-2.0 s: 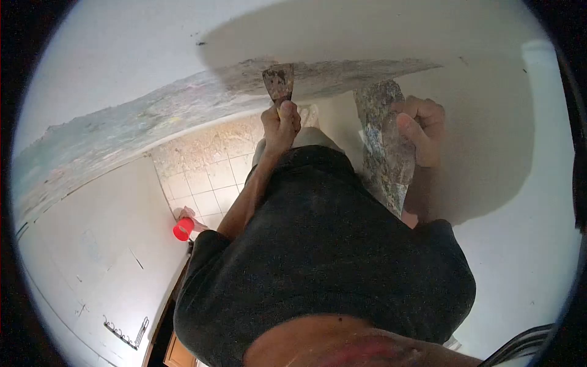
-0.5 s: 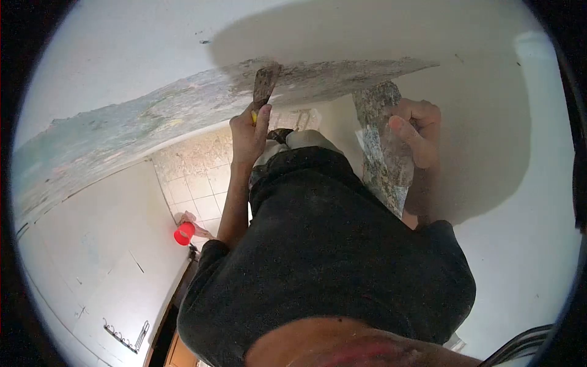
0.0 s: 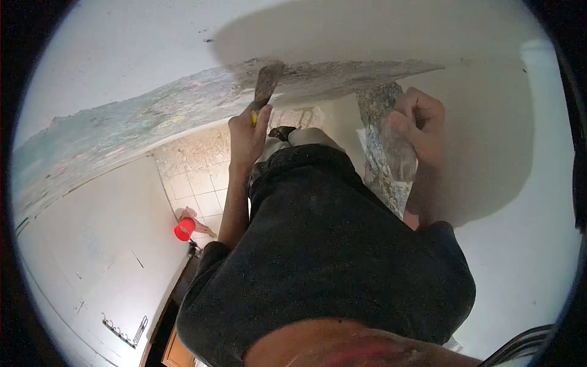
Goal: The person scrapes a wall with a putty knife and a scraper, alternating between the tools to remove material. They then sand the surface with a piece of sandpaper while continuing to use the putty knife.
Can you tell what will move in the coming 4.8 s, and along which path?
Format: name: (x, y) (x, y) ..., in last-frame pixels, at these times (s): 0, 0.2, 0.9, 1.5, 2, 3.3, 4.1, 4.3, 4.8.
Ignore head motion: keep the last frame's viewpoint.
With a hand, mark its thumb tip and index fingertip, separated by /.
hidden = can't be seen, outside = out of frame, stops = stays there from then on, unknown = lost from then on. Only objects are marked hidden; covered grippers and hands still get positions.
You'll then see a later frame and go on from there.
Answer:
putty knife with yellow handle: (263, 95) (260, 96) (267, 93) (267, 95) (265, 98) (258, 96) (259, 95) (270, 91) (291, 86)
folded piece of gray sandpaper: (398, 145) (367, 147) (370, 99) (371, 81) (344, 61) (425, 130) (418, 134) (414, 132) (413, 130)
left hand: (268, 106)/(265, 106) (265, 106)/(262, 118) (272, 105)/(268, 111) (273, 108)/(268, 114) (270, 109)/(264, 112) (270, 102)/(265, 108) (269, 102)/(262, 117) (276, 102)/(269, 116) (292, 102)/(287, 106)
right hand: (388, 118)/(406, 121) (365, 149)/(375, 127) (361, 111)/(357, 99) (354, 91)/(352, 65) (334, 75)/(317, 64) (438, 147)/(433, 101) (430, 137)/(408, 106) (429, 139)/(407, 108) (426, 138)/(407, 111)

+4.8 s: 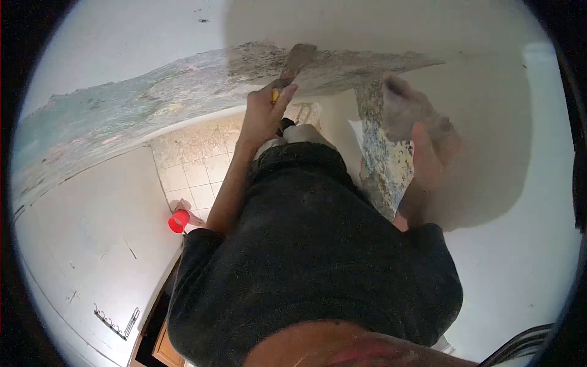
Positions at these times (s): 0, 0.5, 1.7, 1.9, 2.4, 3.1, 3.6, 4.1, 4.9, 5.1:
putty knife with yellow handle: (288, 74) (268, 81) (268, 81) (269, 82) (269, 81) (274, 80) (277, 81) (277, 79) (276, 79) (274, 76)
folded piece of gray sandpaper: (409, 116) (411, 111) (412, 126) (413, 124) (409, 123) (412, 121) (405, 122) (393, 143) stops
left hand: (288, 90)/(282, 95) (273, 87)/(280, 103) (272, 91)/(280, 111) (274, 92)/(280, 111) (275, 90)/(279, 104) (279, 89)/(284, 105) (284, 88)/(290, 107) (282, 86)/(290, 106) (284, 87)/(289, 107) (282, 81)/(290, 105)
right hand: (422, 123)/(403, 96) (419, 115)/(402, 96) (424, 131)/(401, 107) (428, 132)/(402, 105) (421, 125)/(398, 105) (422, 124)/(402, 102) (413, 128)/(394, 113) (392, 155)/(382, 137) (392, 152)/(388, 133) (390, 149)/(390, 130)

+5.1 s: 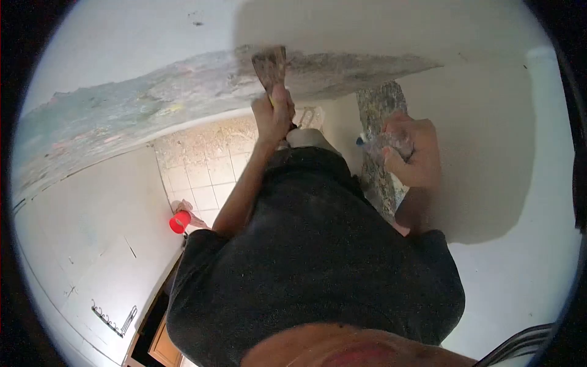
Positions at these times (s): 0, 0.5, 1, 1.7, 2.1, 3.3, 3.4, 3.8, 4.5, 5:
putty knife with yellow handle: (272, 78) (271, 82) (259, 81) (253, 82) (251, 80) (240, 79) (249, 76) (240, 82) (236, 81) (246, 77)
left hand: (280, 83)/(288, 107) (276, 88)/(282, 106) (266, 89)/(266, 105) (258, 89)/(257, 111) (258, 88)/(257, 108) (245, 86)/(233, 94) (248, 88)/(234, 96) (243, 92)/(232, 104) (248, 88)/(233, 102) (252, 83)/(236, 94)
right hand: (387, 152)/(388, 133) (376, 155)/(384, 133) (377, 155)/(384, 136) (378, 154)/(382, 132) (374, 157)/(377, 134) (376, 162)/(380, 140) (376, 165)/(377, 144) (386, 155)/(386, 141) (380, 158)/(387, 134) (376, 157)/(381, 131)

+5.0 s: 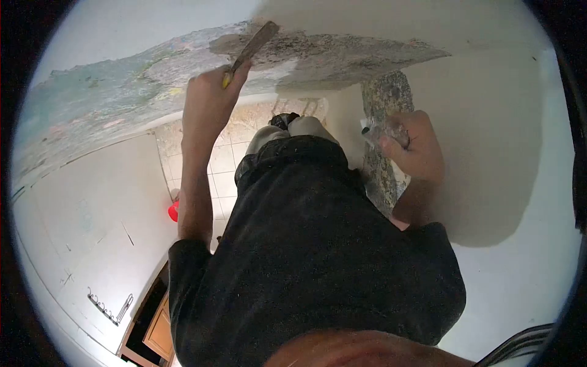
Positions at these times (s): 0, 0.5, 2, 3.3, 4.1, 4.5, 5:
putty knife with yellow handle: (245, 56) (323, 82) (313, 66) (308, 68) (307, 71) (300, 62) (299, 65)
folded piece of gray sandpaper: (386, 133) (331, 126) (242, 95) (239, 93) (236, 95) (238, 91) (234, 95)
left hand: (250, 61)/(234, 74) (314, 105)/(321, 99) (245, 105)/(243, 97) (243, 99)/(240, 94) (240, 102)/(236, 96) (244, 99)/(239, 94) (239, 102)/(235, 97)
right hand: (379, 143)/(385, 116) (309, 134)/(312, 115) (295, 87)/(299, 93) (289, 91)/(295, 96) (286, 85)/(294, 94) (277, 78)/(288, 92) (275, 83)/(285, 93)

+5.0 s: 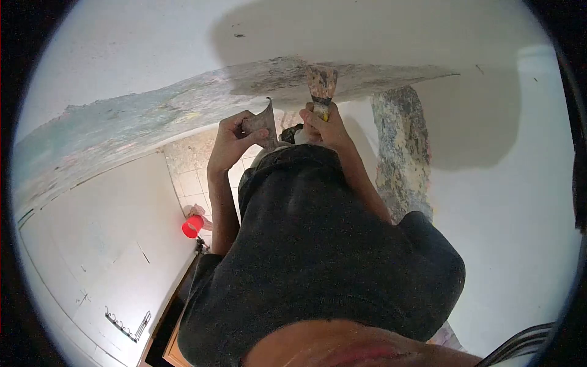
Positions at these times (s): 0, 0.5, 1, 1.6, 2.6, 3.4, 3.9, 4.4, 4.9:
putty knife with yellow handle: (322, 94) (325, 94) (331, 94) (337, 92) (340, 93) (333, 93) stops
left hand: (267, 131)/(262, 126) (267, 133)/(262, 129) (271, 138)/(267, 132) (272, 137)/(269, 133) (273, 138)/(270, 133) (266, 139)/(261, 135) (254, 132)/(251, 128) (260, 133)/(256, 129) (263, 135)/(260, 130)
right hand: (300, 111)/(310, 121) (305, 111)/(314, 120) (312, 112)/(321, 121) (320, 111)/(330, 123) (322, 109)/(334, 121) (316, 112)/(330, 120) (310, 114)/(318, 124) stops

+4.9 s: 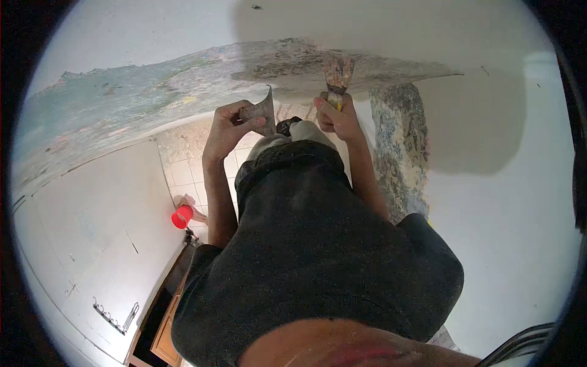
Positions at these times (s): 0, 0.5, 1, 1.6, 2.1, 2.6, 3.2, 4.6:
putty knife with yellow handle: (337, 85) (340, 86) (352, 83) (350, 81) (347, 82) (348, 83) (365, 77) (363, 80)
right hand: (316, 99)/(324, 111) (320, 98)/(327, 107) (344, 103)/(341, 84) (337, 103)/(337, 85) (338, 102)/(335, 79) (337, 103)/(333, 80) (358, 101)/(351, 75) (362, 106)/(360, 86)

